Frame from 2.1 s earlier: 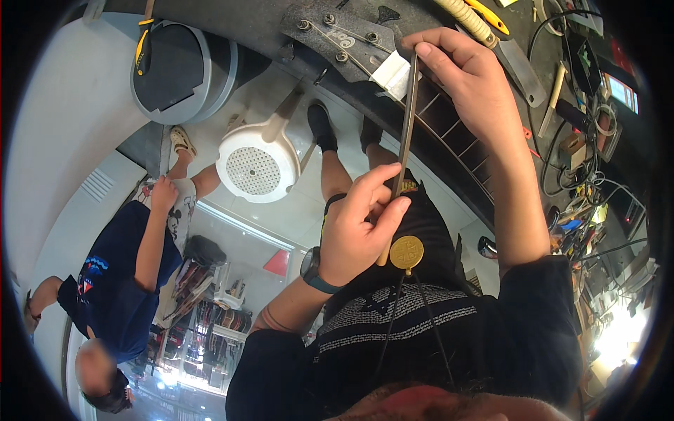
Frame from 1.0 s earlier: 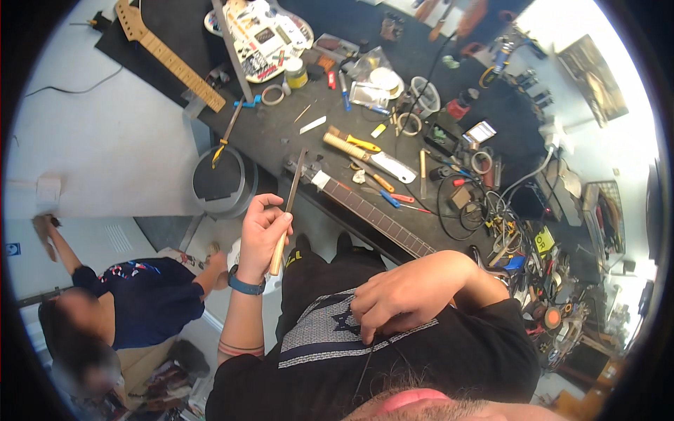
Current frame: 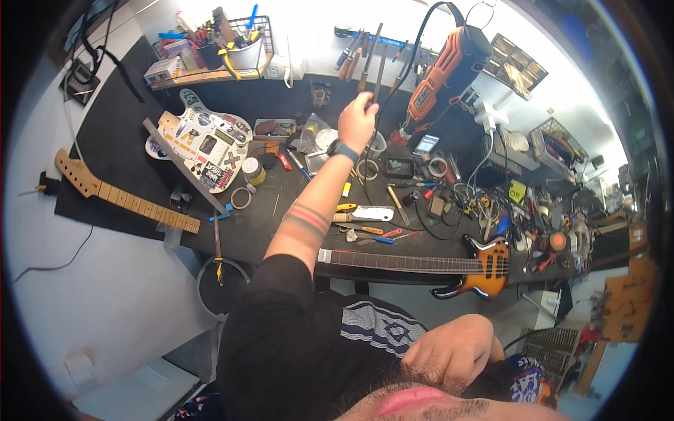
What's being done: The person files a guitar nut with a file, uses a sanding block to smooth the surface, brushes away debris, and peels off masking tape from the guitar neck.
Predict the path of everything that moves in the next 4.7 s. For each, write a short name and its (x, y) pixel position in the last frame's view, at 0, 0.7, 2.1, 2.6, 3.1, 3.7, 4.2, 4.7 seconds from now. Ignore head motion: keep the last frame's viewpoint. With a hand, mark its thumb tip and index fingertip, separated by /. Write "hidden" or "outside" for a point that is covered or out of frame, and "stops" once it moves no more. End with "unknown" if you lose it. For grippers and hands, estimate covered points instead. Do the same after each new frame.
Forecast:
metal file with wooden handle: (377, 86) (368, 52) (403, 71) stops
left hand: (377, 105)/(370, 96) (372, 85)/(366, 75) (406, 284)/(413, 277) (408, 282)/(405, 279) (367, 305)/(365, 299) (367, 281)/(363, 273) (327, 326)/(323, 323) (317, 289)/(315, 284)
right hand: (459, 396)/(447, 401) (472, 384)/(459, 384) (428, 335)/(427, 336) (438, 326)/(432, 324) (440, 305)/(436, 305) (452, 304)/(451, 306) (452, 303)/(451, 305) (426, 304)/(426, 306)

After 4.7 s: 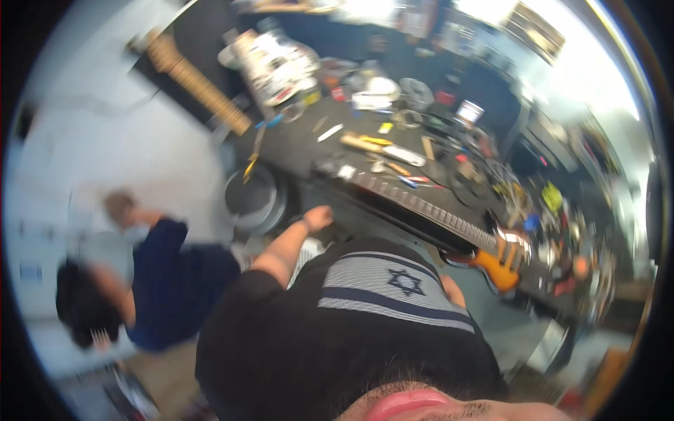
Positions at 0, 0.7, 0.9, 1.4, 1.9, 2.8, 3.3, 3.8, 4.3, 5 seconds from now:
sanding block: (324, 89) (324, 89) (324, 89) (324, 89) (324, 89) (324, 89) (324, 89) (322, 67) (303, 181) (355, 214)
left hand: (331, 221)/(331, 217) (326, 215)/(327, 210) (341, 225)/(343, 219) (386, 255)/(385, 249) (376, 265)/(377, 256) (323, 241)/(329, 236) (301, 302)/(300, 295) (331, 321)/(328, 320) (291, 176)/(283, 173) (357, 232)/(345, 215)
right hand: (430, 280)/(429, 283) (413, 305)/(412, 308) (423, 308)/(421, 306) (435, 332)/(436, 329) (437, 329)/(436, 328) (436, 238)/(437, 231) (342, 71)/(340, 68) (324, 68)/(326, 57) (313, 175)/(311, 159) (349, 225)/(359, 188)

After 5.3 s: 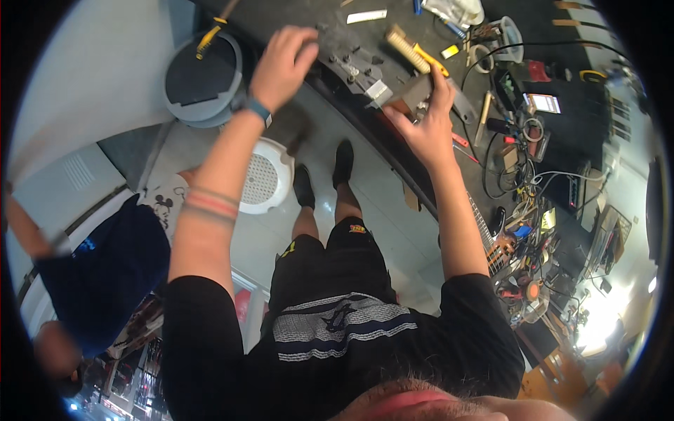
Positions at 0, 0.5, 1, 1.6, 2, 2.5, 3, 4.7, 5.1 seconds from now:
sanding block: (413, 97) (388, 104) (401, 91) (418, 79) (393, 103) (393, 100) (396, 100) (390, 105) (426, 74)
left hand: (317, 48)/(315, 36) (343, 43)/(337, 34) (342, 41)/(331, 43) stops
right hand: (388, 110)/(437, 65) (371, 119)/(402, 67) (379, 104)/(418, 60) (396, 90)/(438, 55) (372, 122)/(403, 73) (374, 114)/(408, 67) (375, 114)/(410, 68) (370, 121)/(408, 74) (407, 82)/(456, 50)

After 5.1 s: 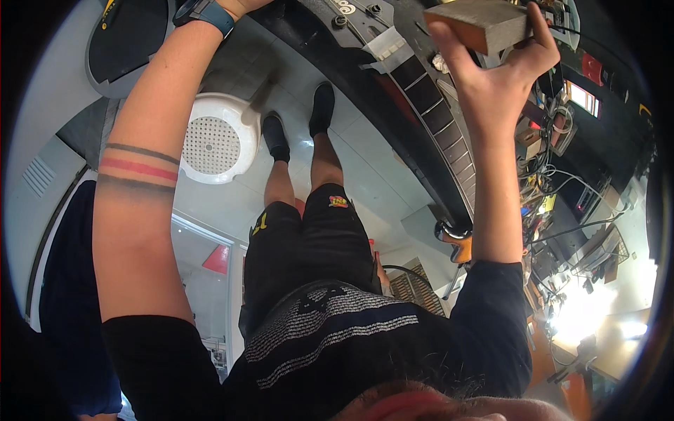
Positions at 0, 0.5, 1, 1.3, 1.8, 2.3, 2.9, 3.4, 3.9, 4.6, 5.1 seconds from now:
sanding block: (477, 25) (401, 69) (419, 41) (389, 59) (426, 32) (413, 32) (388, 59) (446, 38) (420, 46) (389, 56) (450, 19)
right hand: (440, 29)/(539, 10) (362, 96)/(456, 33) (397, 58)/outside (384, 87)/(425, 0) (414, 54)/outside (397, 55)/outside (360, 79)/(431, 1) (410, 52)/(496, 12) (365, 76)/(443, 10) (378, 74)/outside (416, 37)/outside

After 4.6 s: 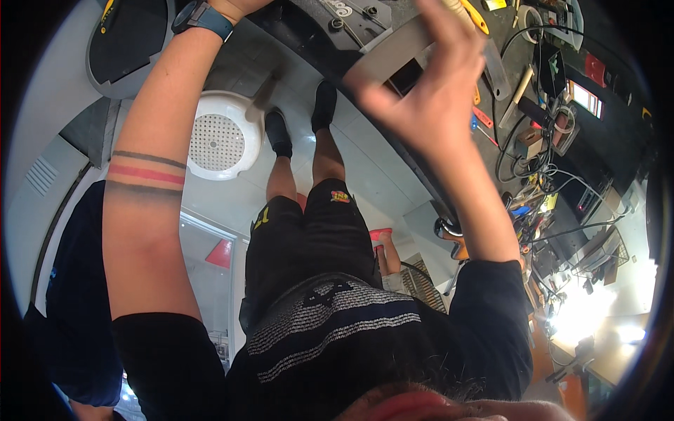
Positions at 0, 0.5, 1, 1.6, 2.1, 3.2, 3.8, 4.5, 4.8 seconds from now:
sanding block: (388, 58) (449, 21) (411, 44) (380, 72) (390, 64) hidden (426, 47) outside outside
left hand: outside outside outside outside outside outside outside outside (208, 125)/(203, 112)
right hand: (377, 75)/outside (416, 38)/outside (394, 56)/outside (384, 72)/(435, 6) (375, 85)/(441, 2) unknown

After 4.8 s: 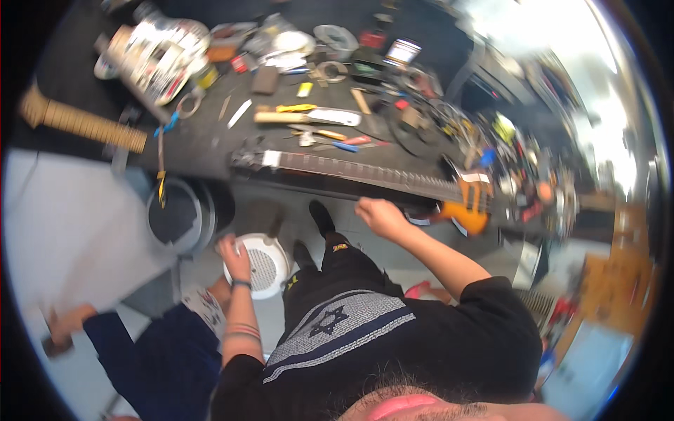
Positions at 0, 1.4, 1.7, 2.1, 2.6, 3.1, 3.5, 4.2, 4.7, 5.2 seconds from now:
yellow-handled brush: (291, 108) (291, 108) (291, 108) (291, 108) (291, 108) (263, 135) (237, 163) (237, 156) (239, 152) (253, 157)
left hand: (237, 252)/(231, 246) (327, 218)/(324, 214) (368, 222)/(365, 220) (330, 182)/(332, 177) (272, 108)/(274, 103) (258, 88)/(255, 85) (251, 161)/(249, 160) (250, 156)/(250, 158) (249, 152)/(248, 155) (259, 163)/(256, 164)
right hand: (350, 212)/(354, 210) (414, 278)/(412, 277) (414, 285)/(413, 283) (423, 265)/(421, 260) (380, 249)/(382, 245) (355, 211)/(358, 205) (354, 210)/(365, 208) stops

